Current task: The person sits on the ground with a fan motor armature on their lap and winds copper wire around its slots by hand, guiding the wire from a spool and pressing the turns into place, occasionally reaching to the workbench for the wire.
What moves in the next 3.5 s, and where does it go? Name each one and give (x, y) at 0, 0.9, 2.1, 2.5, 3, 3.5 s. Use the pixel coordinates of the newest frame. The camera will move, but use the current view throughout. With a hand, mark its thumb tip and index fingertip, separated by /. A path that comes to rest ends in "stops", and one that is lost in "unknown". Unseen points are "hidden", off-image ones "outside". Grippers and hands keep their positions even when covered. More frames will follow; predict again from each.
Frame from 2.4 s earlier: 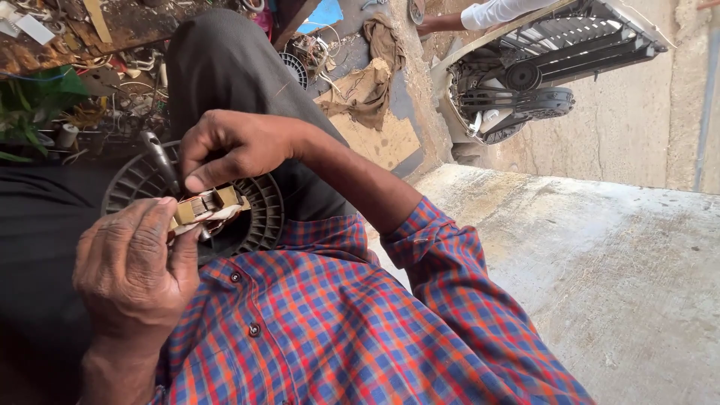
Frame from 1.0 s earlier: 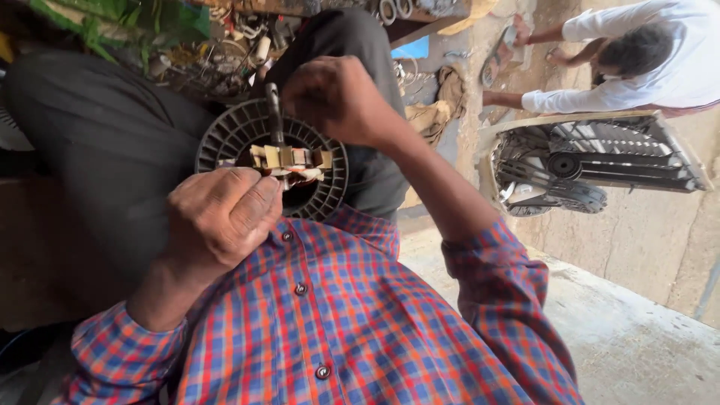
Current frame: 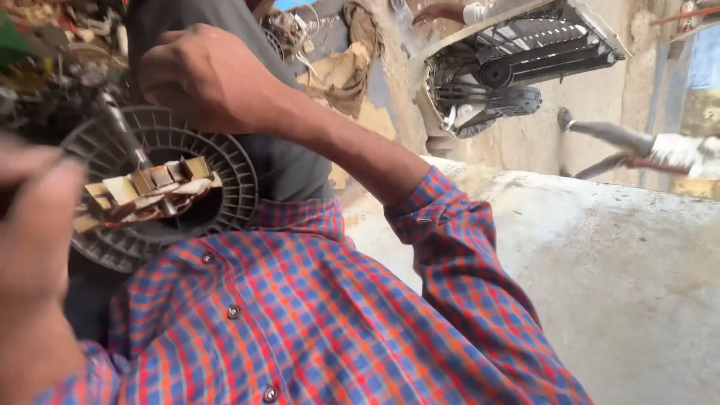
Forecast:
fan motor armature with shaft: (152, 189) (142, 184) (157, 174) (158, 175) (143, 182) (162, 181)
thin copper wire: hidden hidden (196, 80) (131, 139) (202, 217) (151, 140)
left hand: (136, 164)/(109, 161) (174, 228)/(168, 221) (180, 111)/(137, 97) (158, 214)/(150, 207) (138, 119)/(132, 110) (159, 207)/(146, 216)
right hand: (137, 98)/(145, 91) (172, 196)/(147, 193) (190, 55)/(194, 46) (114, 115)/(117, 92) (232, 241)/(227, 229) (146, 122)/(143, 115)

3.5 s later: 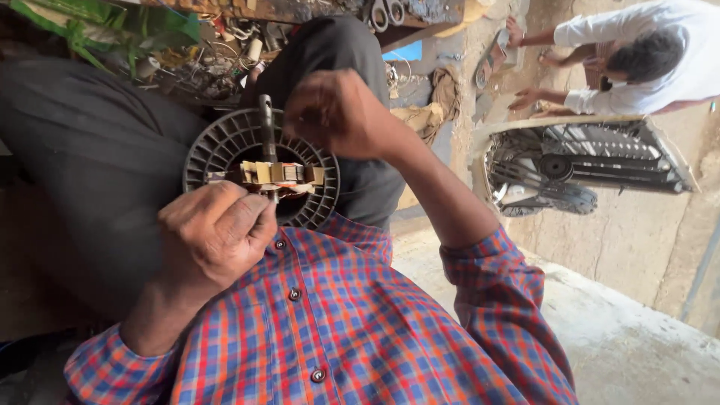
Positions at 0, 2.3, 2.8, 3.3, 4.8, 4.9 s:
fan motor armature with shaft: (273, 177) (292, 164) (291, 166) (294, 171) (285, 174) (287, 170)
thin copper wire: (282, 144) hidden hidden hidden hidden (292, 129)
left hand: (263, 196)/(253, 201) (277, 175)/(283, 164) (279, 181)/(284, 166) (285, 184)/(287, 164) (289, 212)/(294, 199) (277, 193)/(274, 188)

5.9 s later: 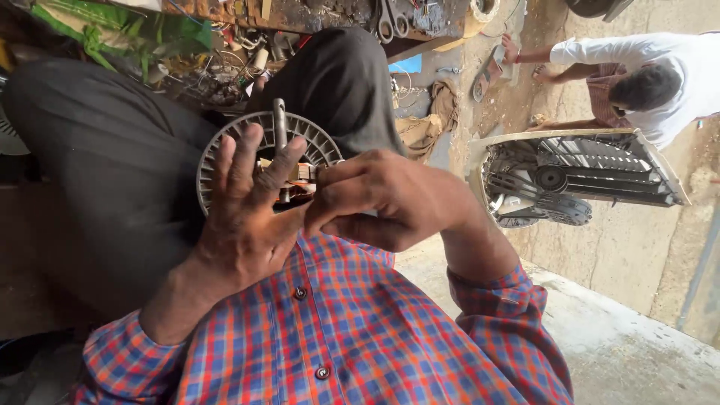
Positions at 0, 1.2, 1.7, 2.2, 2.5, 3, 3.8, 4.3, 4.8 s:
fan motor armature with shaft: (290, 178) (267, 173) (278, 181) (275, 182) (286, 183) (279, 184) (266, 179) (281, 183) (273, 175)
thin copper wire: (304, 220) (280, 187) (288, 194) (276, 177) (330, 126) (359, 125) (357, 125) (294, 165) hidden
left hand: (300, 210)/(306, 192) (288, 199)/(282, 190) (282, 203)/(268, 200) (279, 206)/(264, 206) (265, 194)/(247, 175) (263, 179)/(267, 165) (271, 176)/(276, 164) (280, 166)/(278, 148) (316, 149)/(301, 145)
right hand: (334, 221)/(322, 217) (308, 202)/(287, 186) (322, 161)/(315, 151) (280, 150)/(285, 140) (355, 79)/(364, 81) (424, 61)/(427, 62) (376, 88)/(383, 49) (270, 154)/(258, 149) (315, 170)/(315, 160)

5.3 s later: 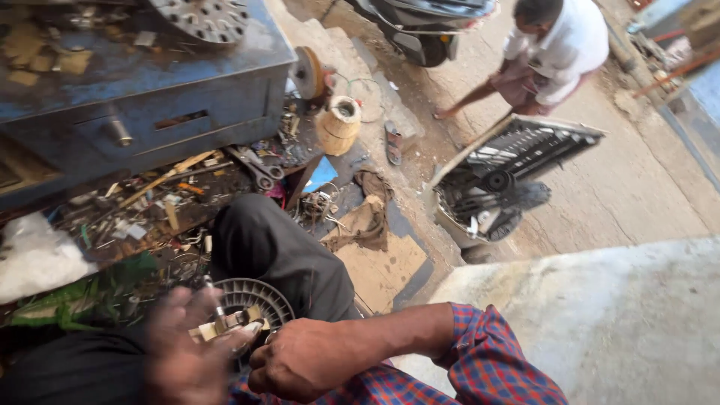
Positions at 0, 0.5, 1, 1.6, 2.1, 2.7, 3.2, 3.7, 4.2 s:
fan motor armature with shaft: (231, 330) (211, 339) (221, 330) (220, 329) (223, 330) (232, 331) (229, 326) (225, 329) (231, 332)
thin copper wire: hidden hidden (215, 307) (215, 303) (216, 304) (261, 299) (229, 294) stops
left hand: (231, 328)/(209, 302) (233, 338)/(222, 330) (129, 307)/(122, 313) (171, 301)/(167, 303) (160, 296)/(159, 295) (225, 293)/(217, 289) (234, 356)/(229, 353) (232, 308)/(225, 305) (231, 353)/(225, 354)
right hand: (274, 389)/(272, 380) (211, 332)/(212, 321) (186, 298)/(196, 284) (187, 287)/(196, 278) (184, 283)/(193, 274) (268, 283)/(262, 280) (224, 273)/(217, 269) (285, 360)/(272, 354) (235, 275)/(230, 274)

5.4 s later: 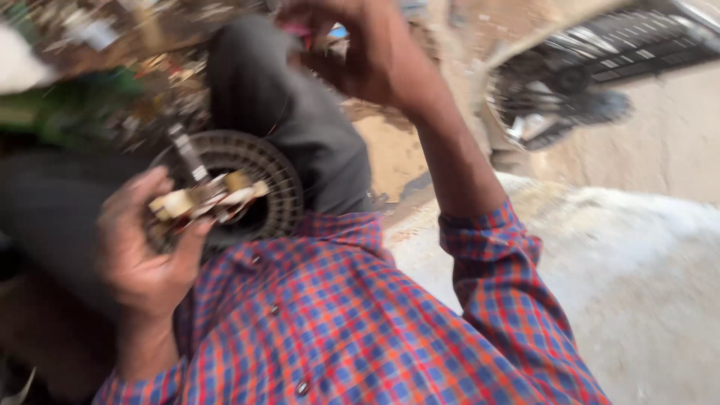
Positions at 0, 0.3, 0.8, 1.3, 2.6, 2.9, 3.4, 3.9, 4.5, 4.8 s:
fan motor armature with shaft: (208, 199) (224, 192) (222, 189) (221, 197) (223, 188) (212, 195) (222, 195) (230, 187) (215, 192) (217, 196)
thin copper wire: (275, 98) (285, 86) (253, 98) (221, 111) (252, 209) (227, 204) (217, 197) (292, 117) (314, 165) (226, 206)
left hand: (207, 217)/(162, 186) (219, 206)/(208, 195) (220, 142)/(210, 133) (218, 159)/(191, 159) (219, 187)/(212, 175) (236, 214)/(223, 211) (222, 213)/(211, 215) (256, 155)/(222, 147) (205, 144)/(196, 137) (243, 223)/(234, 218)
right hand: (276, 87)/(271, 52) (223, 169)/(202, 168) (298, 240)/(276, 234) (218, 86)/(218, 75) (280, 235)/(265, 229) (219, 200)/(204, 188) (198, 180)/(196, 166) (295, 88)/(315, 75) (286, 245)/(269, 237) (217, 170)/(211, 163)

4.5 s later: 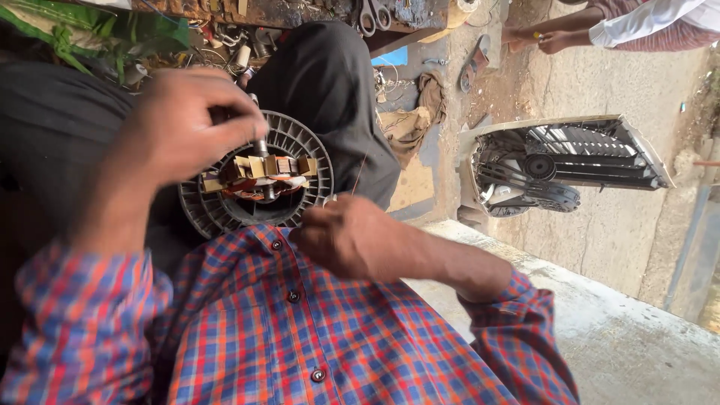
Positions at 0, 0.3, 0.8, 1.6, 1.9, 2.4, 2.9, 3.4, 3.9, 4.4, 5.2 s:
fan motor armature with shaft: (263, 174) (264, 179) (267, 172) (280, 176) (264, 176) (277, 173) (272, 178) (275, 175) (268, 171) (261, 175) (282, 175)
thin copper wire: (359, 177) (274, 191) (314, 170) (305, 97) (332, 130) (302, 182) (302, 98) (294, 139) (340, 111) (323, 146) (296, 207)
left hand: (273, 128)/(264, 119) (278, 211)/(274, 203) (289, 123)/(274, 111) (294, 140)/(269, 136) (286, 157)/(272, 142) (301, 225)/(289, 204) (286, 132)/(264, 128) (281, 217)/(271, 212) (311, 130)/(292, 113) (286, 223)/(286, 204) (268, 182)/(265, 173)
right hand: (310, 243)/(296, 231) (282, 156)/(281, 147) (325, 174)/(327, 169) (317, 61)/(329, 56) (356, 113)/(373, 107) (312, 155)/(323, 134) (321, 73)/(334, 67) (301, 97)/(314, 83) (345, 90)/(355, 79) (299, 209)/(301, 198) (319, 249)/(300, 235)

